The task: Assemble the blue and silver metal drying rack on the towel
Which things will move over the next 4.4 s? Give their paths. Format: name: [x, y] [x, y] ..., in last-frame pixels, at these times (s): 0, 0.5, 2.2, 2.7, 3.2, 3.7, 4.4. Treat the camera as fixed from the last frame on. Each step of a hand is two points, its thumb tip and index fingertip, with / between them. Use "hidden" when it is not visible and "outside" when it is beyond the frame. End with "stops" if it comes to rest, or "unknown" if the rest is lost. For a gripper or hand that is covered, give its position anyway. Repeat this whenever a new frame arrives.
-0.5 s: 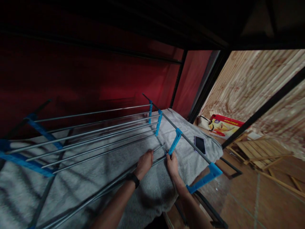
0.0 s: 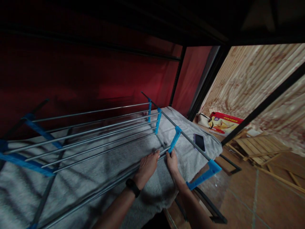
silver metal rod: [110, 184] [110, 184] [110, 184] [110, 184] [110, 184] [115, 189] [113, 187]
silver metal rod: [122, 179] [123, 180] [119, 186] [118, 190] stops
blue and silver drying rack frame: [117, 137] [118, 137] [115, 146] stops
left hand: [157, 157]/[159, 153] [158, 158]/[160, 154] [160, 162]/[162, 159] [152, 177]/[155, 165] [79, 225]/[81, 226] outside outside
right hand: [168, 152]/[167, 151] [170, 152]/[170, 147] [168, 164]/[173, 157] [158, 171]/[160, 164] [151, 169]/[150, 168] [150, 165]/[149, 163] [150, 163]/[150, 162]

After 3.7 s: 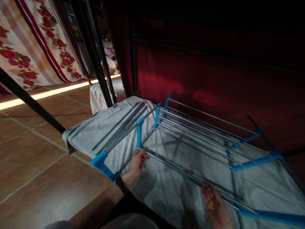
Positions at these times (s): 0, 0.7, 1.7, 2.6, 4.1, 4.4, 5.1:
silver metal rod: [183, 172] [185, 168] [185, 169] [186, 169] [190, 175] [188, 164] [183, 154]
left hand: [145, 150]/[145, 152] [144, 146]/[144, 144] [144, 144]/[146, 142] [144, 143]/[145, 142] unknown

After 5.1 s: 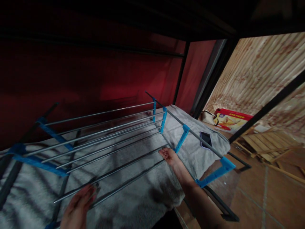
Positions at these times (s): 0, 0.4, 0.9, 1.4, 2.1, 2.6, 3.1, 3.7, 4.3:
left hand: [90, 192]/[90, 189] [119, 187]/[120, 179] [118, 164]/[124, 159] [131, 171]/[135, 164] [142, 174]/[147, 169] [141, 173]/[147, 167] [141, 174]/[147, 168] [140, 176]/[148, 169] [143, 178]/[148, 170]

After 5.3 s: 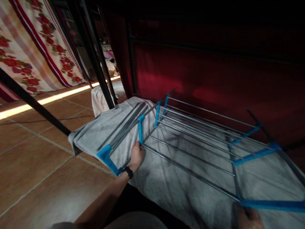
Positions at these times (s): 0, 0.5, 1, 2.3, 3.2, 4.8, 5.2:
left hand: [140, 149]/[143, 144] [141, 148]/[143, 143] [146, 150]/[145, 145] unknown

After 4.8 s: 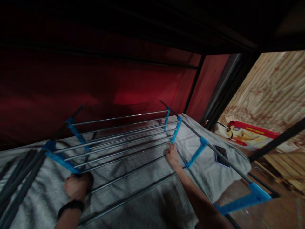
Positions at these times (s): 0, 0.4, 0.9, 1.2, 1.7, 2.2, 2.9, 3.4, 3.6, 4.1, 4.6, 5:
silver metal rod: [134, 170] [134, 170] [134, 170] [134, 170] [134, 170] [134, 170] [134, 177] [136, 186] [138, 185] [139, 185] [140, 187] [141, 184]
right hand: [168, 152]/[166, 143] [173, 146]/[172, 136] [172, 146]/[173, 137] [170, 154]/[169, 145] [162, 187]/[158, 181] [167, 193]/[161, 183] [170, 194]/[164, 188] outside/[146, 216] [159, 222]/[152, 207] [180, 177]/[178, 171] [184, 165]/[183, 165] [184, 164]/[183, 164]

